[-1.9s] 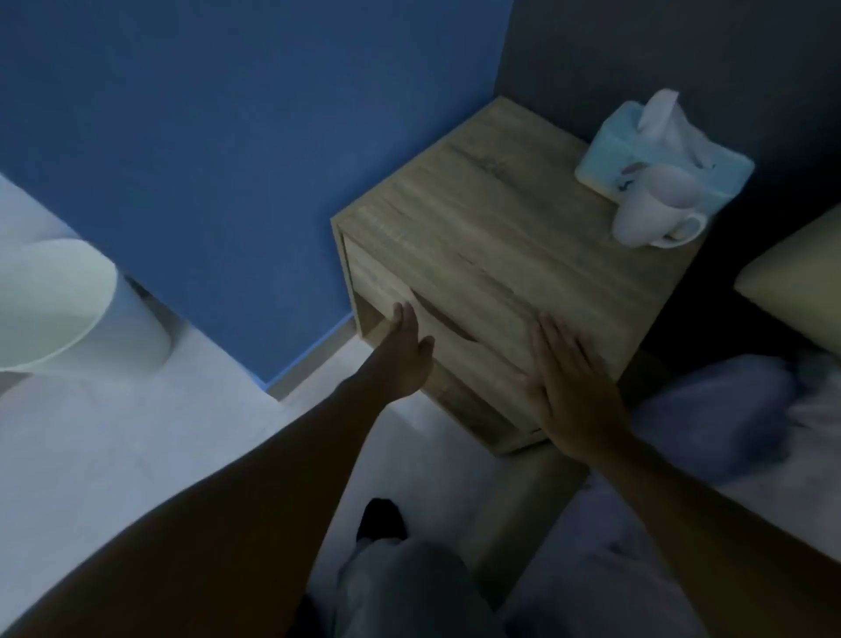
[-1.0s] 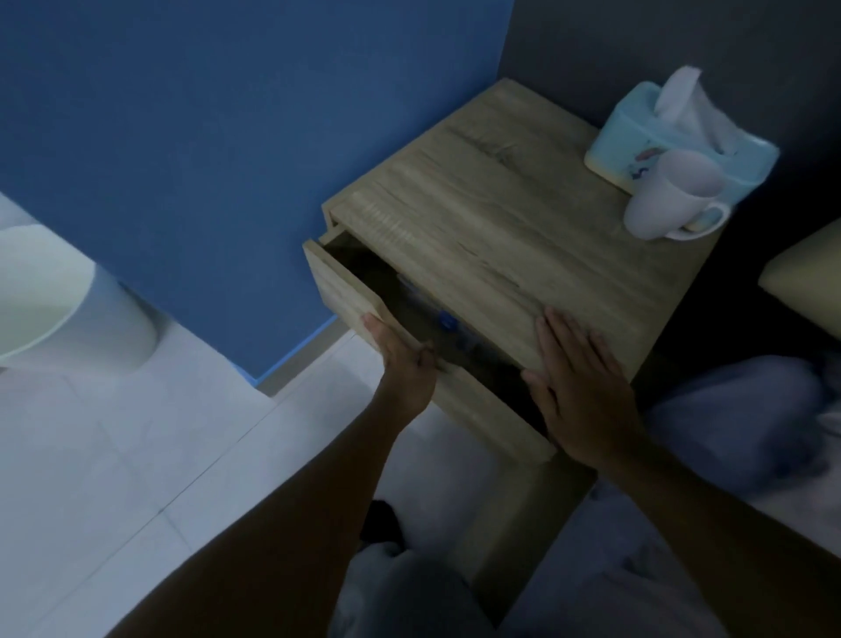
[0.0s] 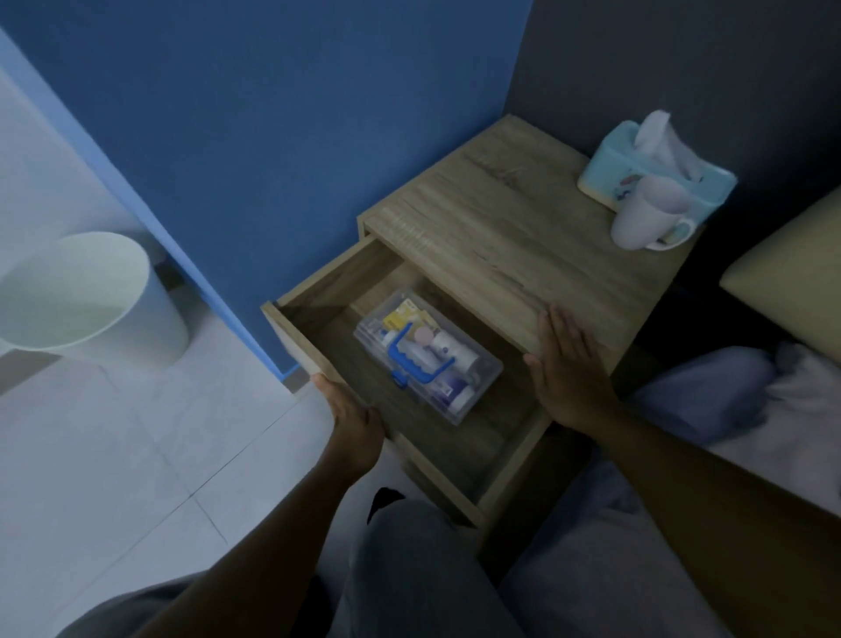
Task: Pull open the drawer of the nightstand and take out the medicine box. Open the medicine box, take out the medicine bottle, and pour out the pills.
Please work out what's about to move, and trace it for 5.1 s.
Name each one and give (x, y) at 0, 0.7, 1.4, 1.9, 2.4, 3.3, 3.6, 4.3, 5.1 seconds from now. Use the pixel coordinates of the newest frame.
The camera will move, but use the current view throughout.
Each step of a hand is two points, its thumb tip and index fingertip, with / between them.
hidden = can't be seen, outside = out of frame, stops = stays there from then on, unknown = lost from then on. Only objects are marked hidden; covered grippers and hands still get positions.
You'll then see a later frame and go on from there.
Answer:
wooden nightstand drawer: (405, 388) (431, 386) stops
clear medicine box with blue handle: (427, 357) (422, 354) (403, 325) (452, 205) (469, 205) (465, 197) (466, 199) (474, 203) (465, 213)
round pink cap: (423, 334) (423, 334) (423, 334) (423, 334) (423, 334) (423, 334) (423, 334) (423, 334) (480, 248)
left hand: (385, 394)/(320, 360) (378, 323)/(373, 319) (337, 264)/(336, 287) (393, 143)/(382, 163) (408, 169)/(395, 171) (440, 232)/(434, 216) (419, 239)/(414, 199) (401, 232)/(422, 175) (406, 232)/(419, 176)
right hand: (531, 355)/(547, 314) (468, 368)/(496, 341) (459, 319)/(477, 305) (514, 198)/(525, 195) (530, 179)/(538, 179) (493, 244)/(533, 173) (499, 243)/(528, 171) (581, 177)/(569, 180) (443, 187)/(466, 160)

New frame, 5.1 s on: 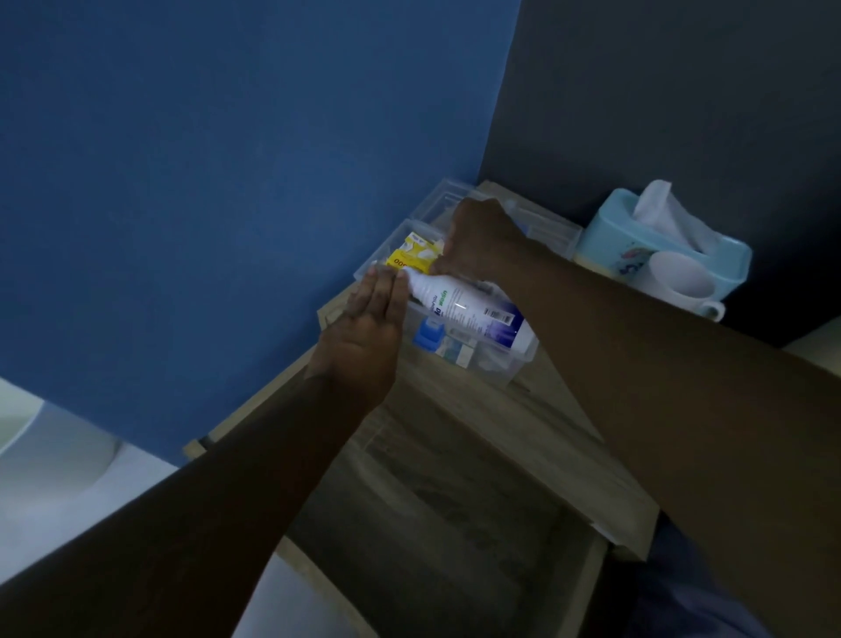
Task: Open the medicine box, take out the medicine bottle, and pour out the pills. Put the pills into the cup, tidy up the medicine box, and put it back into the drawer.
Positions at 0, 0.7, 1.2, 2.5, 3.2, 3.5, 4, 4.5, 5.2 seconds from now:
clear medicine box with blue handle: (453, 305) (458, 287) stops
small clear pill container: hidden (558, 282) (657, 342) (606, 369) (572, 404) (570, 399) stops
round pink cap: (508, 268) (570, 264) (726, 335) (778, 316) (628, 438) (617, 431) stops
white mug: (675, 283) (675, 283) (675, 283) (675, 283) (675, 283) (675, 283) (675, 283) (667, 290) (657, 296)
left hand: (380, 335)/(394, 265) (470, 291)/(466, 238) (664, 315)/(674, 327) (595, 378)/(606, 350) (592, 412)/(577, 387) (587, 411)/(568, 375) (558, 459)/(541, 403) (554, 465)/(543, 400) (554, 469)/(544, 401)
right hand: (424, 274)/(450, 241) (560, 277)/(557, 245) (705, 353)/(687, 292) (764, 323)/(750, 295) (614, 450)/(629, 408) (610, 451)/(646, 391) (623, 451)/(652, 396) (671, 310)/(737, 263) (638, 302)/(696, 245)

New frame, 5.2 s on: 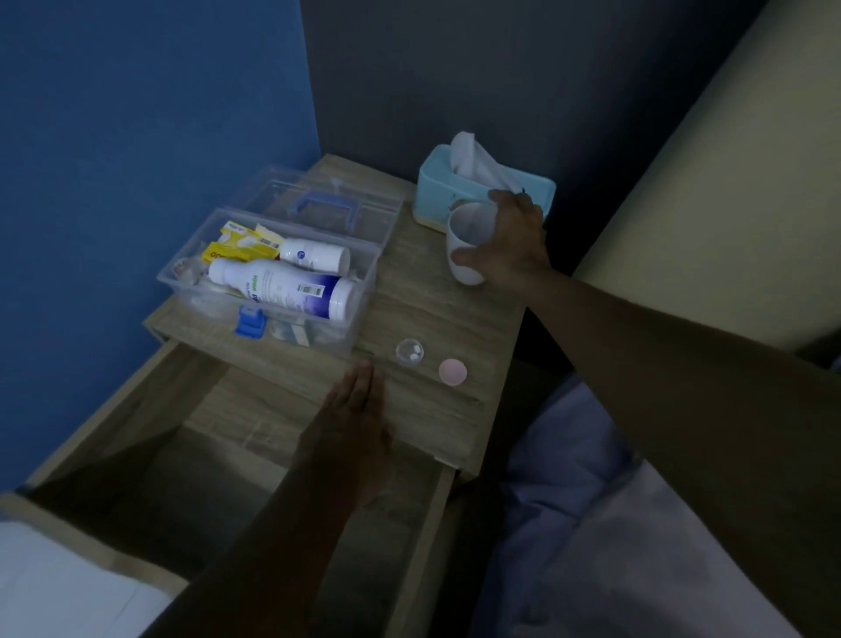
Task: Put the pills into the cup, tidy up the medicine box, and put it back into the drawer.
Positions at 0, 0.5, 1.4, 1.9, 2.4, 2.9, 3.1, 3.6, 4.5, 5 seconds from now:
white mug: (470, 242) (453, 287) (450, 302) stops
left hand: (395, 419)/(381, 360) (395, 415)/(380, 357) (313, 411)/(298, 355) (189, 338)/(163, 264) (174, 320)/(168, 253) (187, 302)/(149, 216) (205, 317)/(182, 238) (253, 328)/(230, 241) (246, 309)/(236, 248) (204, 241)/(152, 226)
right hand: (451, 252)/(492, 190) (436, 305)/(466, 243) (401, 259)/(430, 202) (342, 209)/(354, 224) (354, 123)/(397, 152) (305, 320)/(317, 259) (316, 320)/(311, 271) (318, 315)/(313, 263) (319, 316)/(314, 267) (342, 245)/(372, 237)

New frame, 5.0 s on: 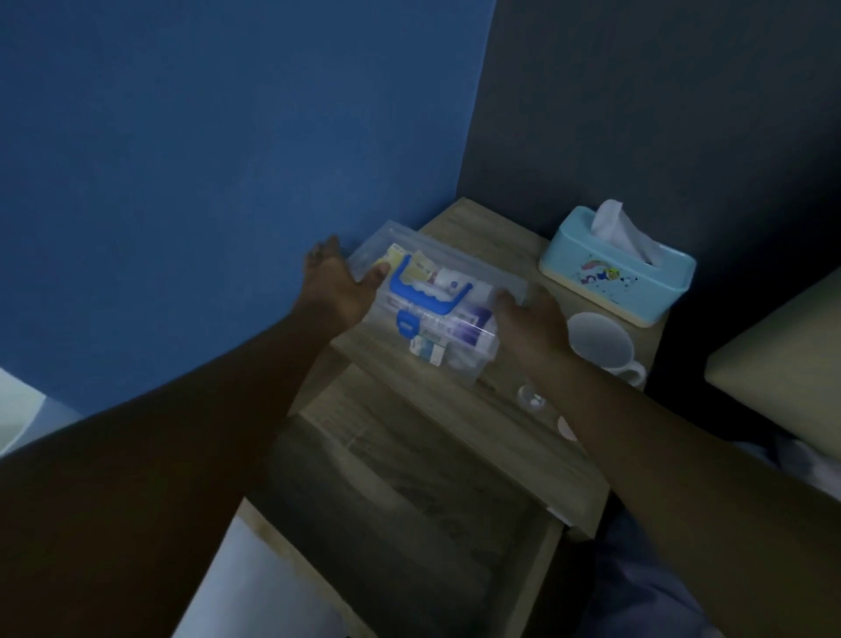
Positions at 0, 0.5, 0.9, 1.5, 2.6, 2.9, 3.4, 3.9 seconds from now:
wooden nightstand drawer: (401, 506) (401, 506) (401, 506) (401, 506) (359, 535) (370, 506) (403, 463) (415, 438)
clear medicine box with blue handle: (435, 297) (411, 346) (392, 459) (388, 491) (380, 496) (380, 496) (380, 496) hidden
left hand: (384, 262)/(340, 241) (346, 311)/(322, 302) (337, 427)/(293, 399) (353, 479)/(330, 444) (311, 557)/(236, 485) (315, 536)/(272, 493) (380, 455)/(342, 429) (419, 411)/(383, 391)
right hand: (500, 287)/(519, 283) (485, 362)/(500, 347) (472, 493)/(480, 474) (439, 523)/(456, 504) (533, 509)/(540, 459) (550, 512)/(550, 469) stops

